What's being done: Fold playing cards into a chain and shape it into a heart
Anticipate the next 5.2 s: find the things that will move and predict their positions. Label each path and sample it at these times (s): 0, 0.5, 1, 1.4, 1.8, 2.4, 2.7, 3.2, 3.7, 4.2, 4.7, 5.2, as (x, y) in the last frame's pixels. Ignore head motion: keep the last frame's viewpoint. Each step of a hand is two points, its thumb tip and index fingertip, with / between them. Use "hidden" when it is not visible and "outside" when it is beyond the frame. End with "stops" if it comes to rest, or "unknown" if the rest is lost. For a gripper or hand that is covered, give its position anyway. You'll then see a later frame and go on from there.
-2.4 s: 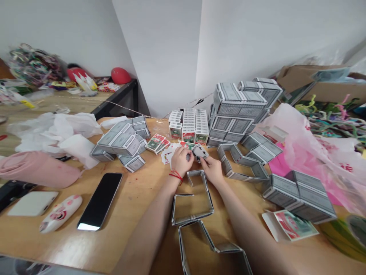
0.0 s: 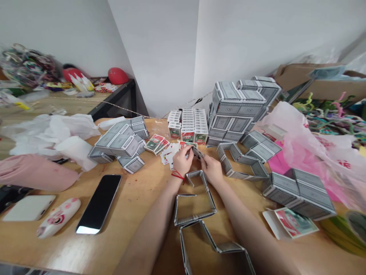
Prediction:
clubs playing card with folds: (197, 154) (195, 153) (201, 153) (200, 154) (200, 155) (199, 155) (199, 156) (199, 156) (203, 153) (205, 151) (203, 152) (201, 156)
flat clubs playing card: hidden hidden hidden hidden (193, 156) (172, 161) stops
left hand: (192, 151)/(193, 146) (190, 150)/(192, 146) (193, 149)/(195, 148) (196, 151)/(197, 150) (194, 151)/(194, 154) (194, 151)/(193, 155) (194, 151)/(191, 160) (194, 151)/(191, 162) (199, 157)/(198, 160) (198, 157)/(200, 159) (194, 155)/(193, 162) (194, 154)/(192, 160)
right hand: (202, 159)/(200, 160) (200, 160)/(197, 160) (204, 155)/(202, 158) (202, 156)/(201, 160) (200, 158)/(200, 163) (199, 159)/(200, 163) (200, 159)/(200, 164) (200, 158)/(201, 163) (207, 154)/(206, 158) (207, 153)/(206, 154) (204, 154)/(204, 157) (203, 157)/(204, 162)

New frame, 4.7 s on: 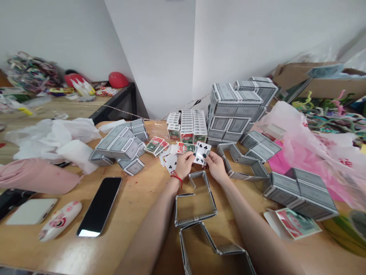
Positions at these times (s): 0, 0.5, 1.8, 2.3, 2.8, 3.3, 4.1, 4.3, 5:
clubs playing card with folds: (202, 154) (200, 157) (202, 154) (198, 158) (197, 157) (199, 159) stops
left hand: (194, 156)/(192, 163) (194, 156)/(191, 162) (194, 156)/(193, 163) (193, 154)/(192, 160) (192, 153)/(192, 159) (193, 154)/(196, 149) (193, 154)/(197, 152) stops

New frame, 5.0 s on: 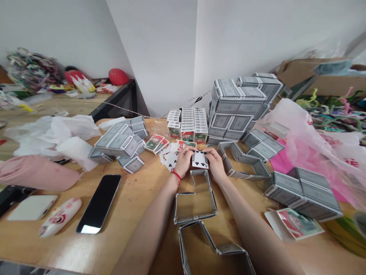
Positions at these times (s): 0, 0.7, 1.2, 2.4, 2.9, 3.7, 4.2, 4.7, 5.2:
right hand: (206, 156)/(203, 153) (205, 152)/(202, 154) (202, 155)/(201, 156) (200, 156)/(200, 158) (199, 157)/(198, 158) (198, 159)/(195, 163) (199, 163)/(192, 159) (203, 156)/(199, 155) (204, 158)/(199, 157)

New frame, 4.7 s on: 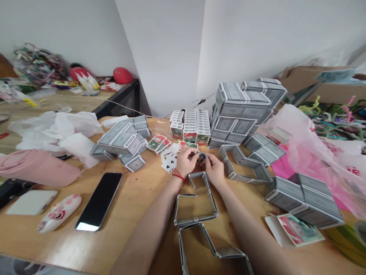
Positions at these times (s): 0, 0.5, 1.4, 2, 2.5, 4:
right hand: (205, 158)/(201, 157) (206, 160)/(201, 158) (205, 159)/(201, 156) (208, 158)/(203, 155) (209, 158)/(206, 154) (206, 160)/(207, 153)

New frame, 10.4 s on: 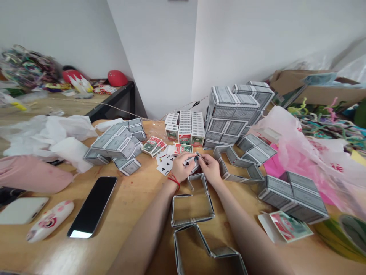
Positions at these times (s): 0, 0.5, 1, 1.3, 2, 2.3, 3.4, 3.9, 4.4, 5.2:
left hand: (193, 160)/(197, 157) (191, 158)/(195, 153) (192, 159)/(194, 158) (188, 160)/(195, 157) (187, 156)/(190, 147) (190, 157)/(191, 150) (187, 153)/(189, 149) (190, 156)/(194, 152) (188, 156)/(193, 154) (190, 156)/(193, 150)

